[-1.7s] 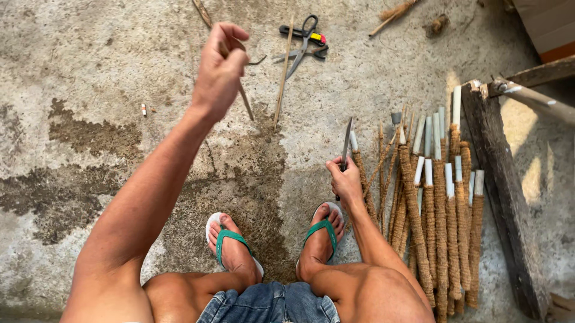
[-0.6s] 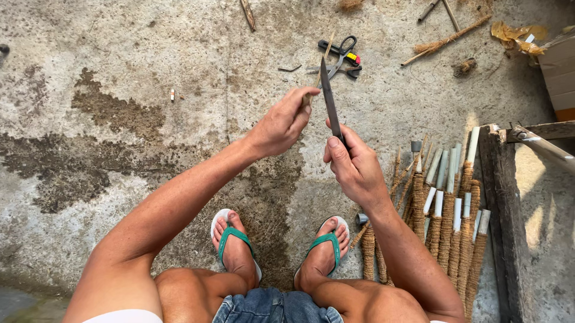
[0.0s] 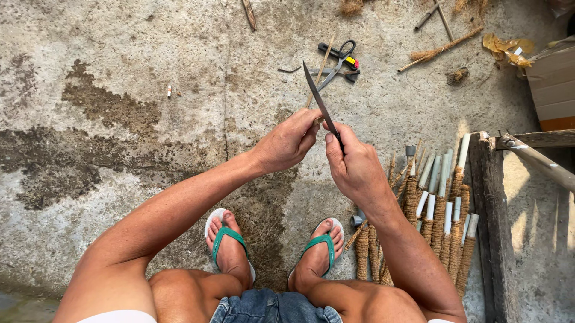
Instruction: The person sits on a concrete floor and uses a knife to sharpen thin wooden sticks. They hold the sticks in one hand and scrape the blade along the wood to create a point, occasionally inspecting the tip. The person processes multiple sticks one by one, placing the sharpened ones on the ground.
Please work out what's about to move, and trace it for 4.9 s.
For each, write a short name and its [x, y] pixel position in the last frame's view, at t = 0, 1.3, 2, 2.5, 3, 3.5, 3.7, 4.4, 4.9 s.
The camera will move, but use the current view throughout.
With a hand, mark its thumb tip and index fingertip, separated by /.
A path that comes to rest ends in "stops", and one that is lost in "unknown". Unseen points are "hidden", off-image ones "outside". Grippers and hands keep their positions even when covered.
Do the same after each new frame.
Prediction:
black-handled knife: [324, 111] [319, 113] [317, 113] [314, 113] [322, 123] [316, 120] [315, 121] [317, 142] [314, 162]
flat bamboo stick: [319, 120] [318, 125] [317, 126] [300, 127] [303, 129] [299, 126] [297, 126] [316, 139] [290, 142]
left hand: [315, 132]/[327, 113] [315, 135]/[326, 120] [314, 138]/[325, 120] [282, 62]/[279, 38] unknown
right hand: [328, 138]/[326, 124] [324, 138]/[328, 134] [324, 140]/[331, 139] [324, 137]/[331, 143] [324, 136]/[332, 143] [320, 136]/[329, 143] [319, 138]/[327, 141] [316, 151]/[320, 149] [325, 181]/[322, 173]

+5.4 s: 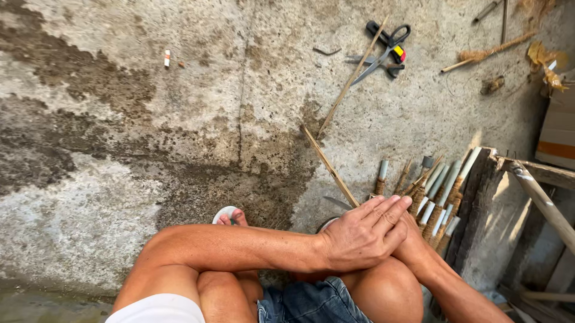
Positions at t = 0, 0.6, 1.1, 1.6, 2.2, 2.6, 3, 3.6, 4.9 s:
black-handled knife: [345, 206] [340, 198] [329, 176] [321, 172] [320, 169] [315, 154] [305, 144] [297, 137] [297, 134]
flat bamboo stick: [336, 176] [331, 177] [334, 177] [331, 176] [337, 184] [340, 189] [339, 184] [336, 182] [328, 160]
left hand: [390, 240]/[397, 218] [391, 246]/[393, 237] [395, 252]/[391, 249] [392, 251]/[387, 248] [394, 254]/[390, 250] [393, 250]/[390, 246] [392, 247]/[389, 243] [385, 245]/[384, 241] [377, 200]/[385, 193]
right hand: [371, 226]/[369, 213] [352, 213]/[352, 205] [338, 188]/[341, 196] [333, 182]/[332, 185] [327, 176]/[331, 183] [322, 165]/[326, 172] [321, 156]/[324, 164] [317, 146]/[321, 150] [323, 136]/[324, 143]

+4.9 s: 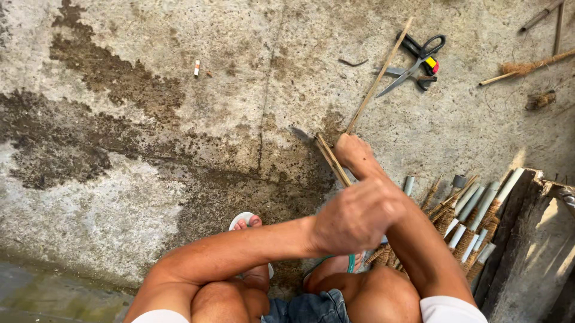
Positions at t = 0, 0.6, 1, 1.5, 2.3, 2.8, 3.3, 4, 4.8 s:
black-handled knife: [316, 142] [359, 172] [374, 178] [459, 190] [440, 190] [424, 185] [423, 181] [424, 181] [408, 183]
flat bamboo stick: [340, 172] [345, 70] [360, 88] [363, 153] [389, 166] [387, 170] [389, 175] [389, 177] [391, 190]
long thin bamboo strip: hidden [334, 65] [392, 33] [360, 35] stops
left hand: [389, 214]/[396, 208] [357, 64]/[362, 28] [376, 64]/[393, 37] [374, 145]/[400, 135] [387, 178]/[403, 165] [384, 181]/[402, 170] [385, 185]/[405, 174] [383, 186]/[407, 174] [383, 196]/[407, 187]
right hand: [342, 145]/[343, 152] [351, 187]/[359, 196] [362, 190]/[363, 199] [448, 217]/[437, 181] [423, 235]/[440, 186] [409, 224]/[427, 181] [409, 222]/[425, 178] [408, 222]/[423, 180] [404, 224]/[410, 199]

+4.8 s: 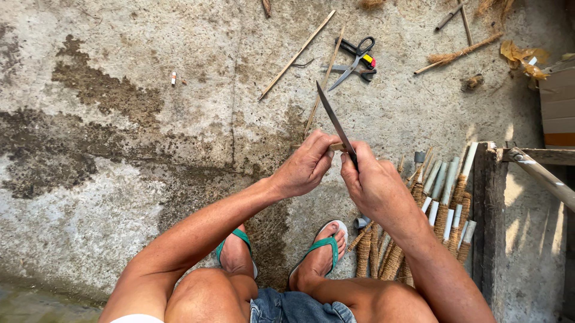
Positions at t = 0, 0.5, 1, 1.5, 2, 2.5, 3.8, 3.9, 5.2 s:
black-handled knife: [339, 130] [338, 136] [349, 157] [340, 160] [308, 134] hidden hidden hidden [298, 160]
flat bamboo stick: [335, 147] [329, 151] [336, 156] [327, 158] [316, 162] [306, 164] [303, 165] [307, 166] [305, 152]
left hand: [331, 154]/[345, 141] [324, 158]/[332, 132] [437, 63]/outside [374, 86]/[411, 41] [347, 176]/[351, 151] [357, 210]/[365, 202] [354, 208]/[357, 203] [356, 211]/[357, 207] [352, 190]/[354, 184]
right hand: [343, 161]/[345, 145] [344, 166]/[349, 165] [344, 168]/[349, 171] [340, 172]/[345, 178] [332, 190]/[324, 183] [333, 203]/[335, 205] [309, 187]/[316, 194] [305, 184]/[313, 191] [296, 167]/[299, 170]

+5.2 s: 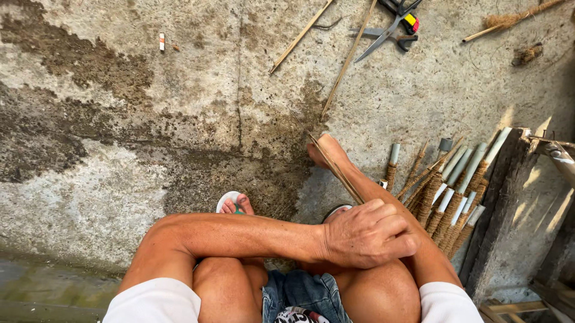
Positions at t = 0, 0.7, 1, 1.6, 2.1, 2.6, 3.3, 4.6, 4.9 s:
black-handled knife: [316, 139] [324, 139] [342, 148] [436, 142] [480, 176] [427, 180] outside outside [503, 201]
flat bamboo stick: [341, 178] [299, 51] [328, 3] [377, 65] [424, 142] [395, 168] [429, 238] [432, 253] [440, 252]
short thin bamboo strip: hidden [304, 98] [332, 70] [446, 272] stops
left hand: [400, 247]/[404, 242] [302, 23]/[306, 0] outside outside [479, 91]/[489, 18] [419, 197]/[445, 140] [422, 264]/[448, 219] [430, 276]/[441, 242] [432, 274]/[447, 243]
right hand: [313, 147]/[316, 151] [327, 160]/[338, 168] [336, 167]/[347, 182] [398, 167]/[398, 143] [409, 198]/[401, 180] [379, 197]/[369, 189] [569, 275]/[527, 250] outside/[543, 229] [539, 239]/[503, 217]

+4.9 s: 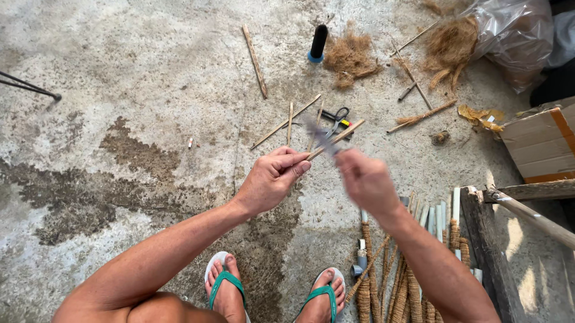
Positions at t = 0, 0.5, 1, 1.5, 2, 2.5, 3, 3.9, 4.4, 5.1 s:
black-handled knife: [329, 146] [321, 155] [373, 128] [349, 154] [288, 183] [309, 154] [301, 185] [349, 182] [302, 196] [339, 172]
flat bamboo stick: [305, 160] [305, 161] [320, 169] [295, 169] [288, 176] [298, 192] [295, 189] [300, 194] [304, 187] [313, 198]
left hand: [306, 169]/[312, 162] [307, 171]/[313, 163] [312, 183]/[315, 172] [289, 177]/[297, 184] [289, 185]/[291, 196] [293, 196]/[300, 201] [296, 199]/[301, 207] [298, 204]/[303, 210] [305, 195]/[308, 210] [313, 206]/[313, 220]
right hand: [347, 155]/[345, 163] [349, 156]/[345, 164] [360, 137]/[357, 143] [339, 152]/[337, 156] [294, 188]/[300, 187] [310, 161]/[315, 171] [309, 181]/[315, 186] [341, 179]/[344, 190] [303, 193]/[311, 196] [337, 177]/[342, 188]

